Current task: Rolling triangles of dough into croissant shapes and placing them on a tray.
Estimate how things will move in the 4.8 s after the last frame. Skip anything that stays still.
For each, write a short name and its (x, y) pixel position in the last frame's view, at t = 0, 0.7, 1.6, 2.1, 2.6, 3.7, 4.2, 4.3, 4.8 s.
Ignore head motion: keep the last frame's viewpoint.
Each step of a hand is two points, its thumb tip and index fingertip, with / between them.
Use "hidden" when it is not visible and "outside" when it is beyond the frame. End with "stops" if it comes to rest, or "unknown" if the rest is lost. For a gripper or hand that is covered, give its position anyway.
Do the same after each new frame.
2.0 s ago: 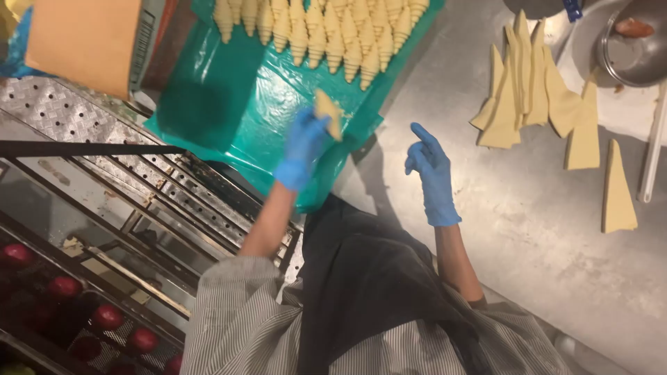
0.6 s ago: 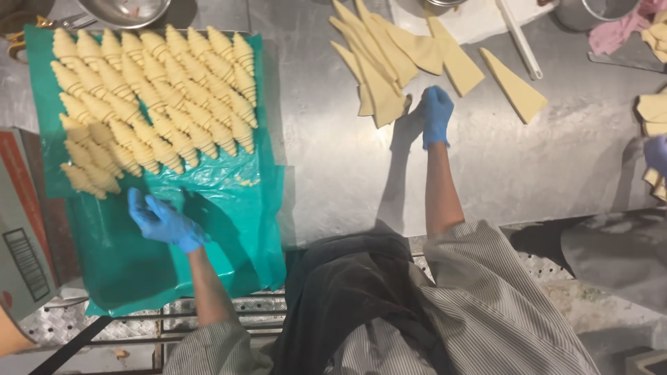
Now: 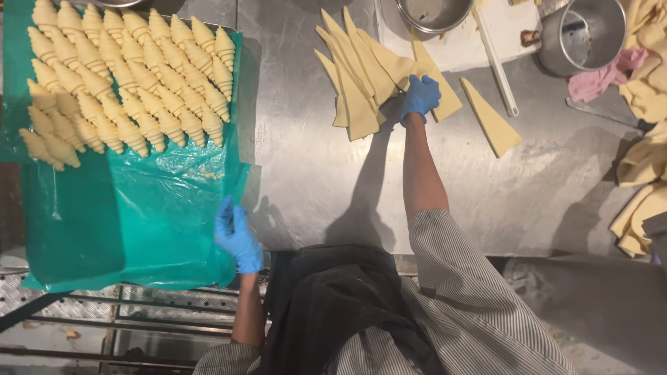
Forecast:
croissant dough triangle: (397, 68) (309, 140) (295, 184) (278, 187) (264, 201) (297, 176) (298, 192) (299, 190) (302, 170)
creased dough triangle: (404, 71) (324, 133) (306, 190) (330, 143) hidden (396, 67) stops
left hand: (237, 208)/(225, 198) (288, 170)/(279, 147) (295, 189)/(299, 178) (255, 203)/(264, 187) (254, 206)/(251, 197) (302, 209)/(297, 208) (340, 243)/(318, 211) (342, 241)/(317, 206) (345, 242)/(319, 205)
right hand: (413, 75)/(422, 82) (301, 176)/(299, 153) (303, 185)/(304, 170) (343, 139)/(336, 127) unknown

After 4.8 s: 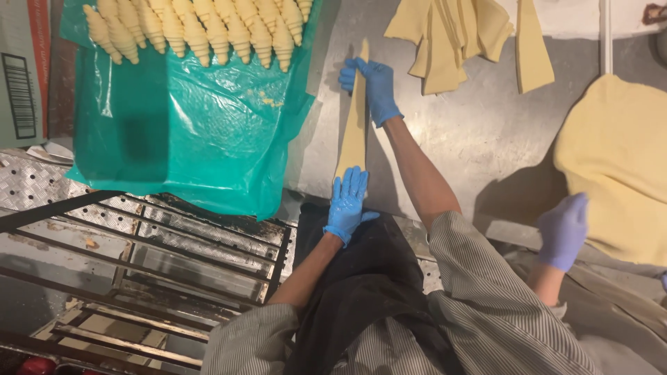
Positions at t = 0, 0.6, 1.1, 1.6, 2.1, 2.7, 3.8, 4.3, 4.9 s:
croissant dough triangle: (354, 130) (355, 116) (355, 119) (353, 136) (351, 143) stops
left hand: (378, 216)/(363, 172) (378, 214)/(364, 171) (380, 211)/(362, 168) (353, 207)/(329, 164) (350, 236)/(346, 192) (350, 233)/(346, 191) (349, 223)/(347, 180) (354, 221)/(347, 175) (356, 219)/(348, 175)
right hand: (357, 58)/(347, 65) outside outside (359, 194)/(377, 168) (348, 221)/(355, 191) (344, 220)/(352, 190) (343, 210)/(352, 180) (347, 205)/(354, 176) (348, 202)/(353, 174)

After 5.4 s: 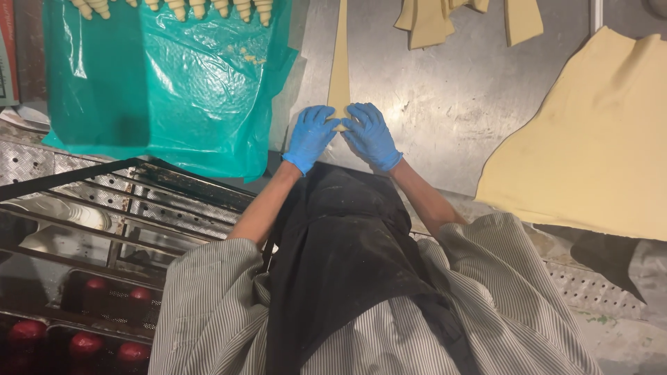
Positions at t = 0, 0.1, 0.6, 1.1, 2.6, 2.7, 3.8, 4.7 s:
croissant dough triangle: (340, 99) (340, 98) (340, 96) (342, 92) (342, 90) (342, 99) (468, 177) (450, 201)
left hand: (332, 131)/(338, 117) (332, 129)/(338, 118) (333, 131)/(339, 117) (336, 126)/(341, 112) (337, 116)/(354, 93) (340, 109)/(350, 86) (460, 186)/(470, 157) (440, 209)/(456, 181)
right hand: (343, 134)/(343, 118) (342, 135)/(343, 117) (342, 131)/(341, 116) (341, 131)/(343, 112) (347, 122)/(356, 92) (348, 120)/(368, 81) (481, 200)/(496, 132) (457, 226)/(496, 156)

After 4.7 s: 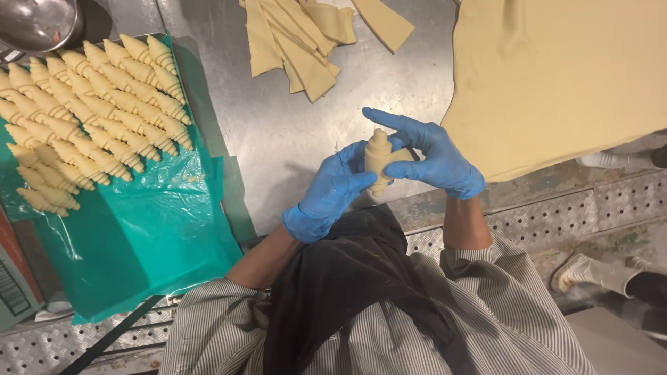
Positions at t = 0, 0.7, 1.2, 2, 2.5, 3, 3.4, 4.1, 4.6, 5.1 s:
croissant dough triangle: (379, 162) (372, 166) (370, 161) (371, 160) (370, 156) (370, 153) (366, 154) stops
left hand: (371, 172)/(379, 146) (366, 176)/(375, 150) (364, 172)/(372, 143) (364, 169)/(370, 141) (365, 170)/(371, 140) (359, 164)/(366, 137) (361, 166)/(369, 137) (361, 166)/(367, 135) (360, 164)/(363, 134) (359, 162)/(360, 129)
right hand: (384, 176)/(374, 111) (381, 179)/(373, 119) (381, 173)/(372, 112) (382, 168)/(378, 111) (380, 166)/(374, 110) (382, 160)/(382, 104) (376, 157)/(377, 103) (371, 153)/(376, 100) (371, 154)/(375, 101) (376, 155)/(381, 102)

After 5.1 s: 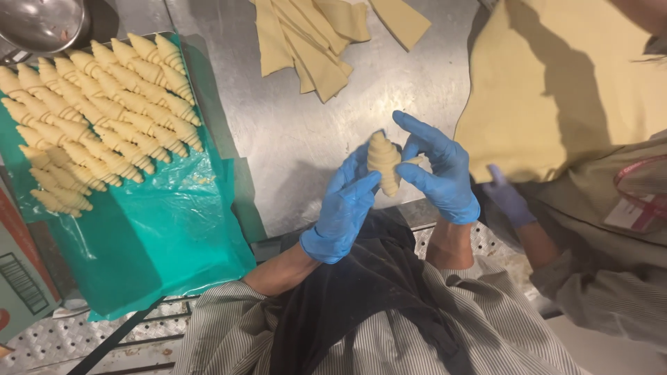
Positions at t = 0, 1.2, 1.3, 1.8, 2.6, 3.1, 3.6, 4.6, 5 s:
croissant dough triangle: (385, 162) (382, 157) (383, 158) (319, 172) (108, 189) (100, 203) (110, 196) stops
flat dough triangle: (272, 45) (272, 45) (272, 45) (272, 45) (272, 45) (272, 45) (266, 39) (276, 138) (280, 148)
left hand: (376, 175)/(378, 140) (377, 177)/(373, 135) (375, 177)/(376, 141) (302, 194)/(297, 162) (107, 190)/(76, 194) (104, 192)/(62, 219) (87, 192)/(48, 197) (285, 160)/(292, 157) (291, 171)/(284, 162)
right hand: (395, 170)/(402, 115) (395, 160)/(404, 110) (394, 157)/(401, 106) (304, 162)/(295, 111) (297, 131)/(292, 134) (301, 93)/(304, 64) (283, 72)/(280, 62) (286, 166)/(282, 156) (285, 124)/(275, 135)

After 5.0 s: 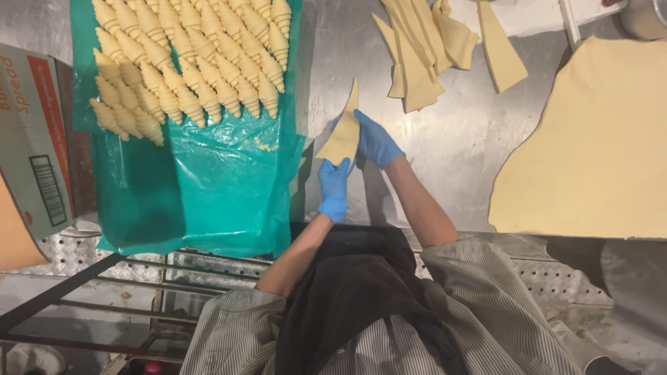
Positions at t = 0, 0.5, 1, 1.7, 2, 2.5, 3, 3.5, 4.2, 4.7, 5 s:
flat dough triangle: (343, 133) (341, 136) (340, 143) (341, 136) (344, 124) (345, 104) (347, 109) (348, 125) (345, 140) (344, 134) (345, 132)
left hand: (347, 159)/(343, 148) (340, 162)/(341, 157) (362, 201)/(361, 186) (368, 204)/(352, 165) (369, 203)/(354, 165) (369, 199)/(355, 161) (369, 197)/(357, 161) (350, 197)/(325, 159) (349, 230)/(339, 189) (345, 223)/(341, 179) (345, 222)/(342, 178)
right hand: (357, 112)/(341, 118) (347, 99)/(338, 98) (334, 108)/(326, 108) (340, 97)/(332, 99) (343, 44)/(335, 49) outside outside (352, 183)/(365, 155) (341, 220)/(347, 192) (339, 210)/(347, 181) (341, 207)/(347, 179)

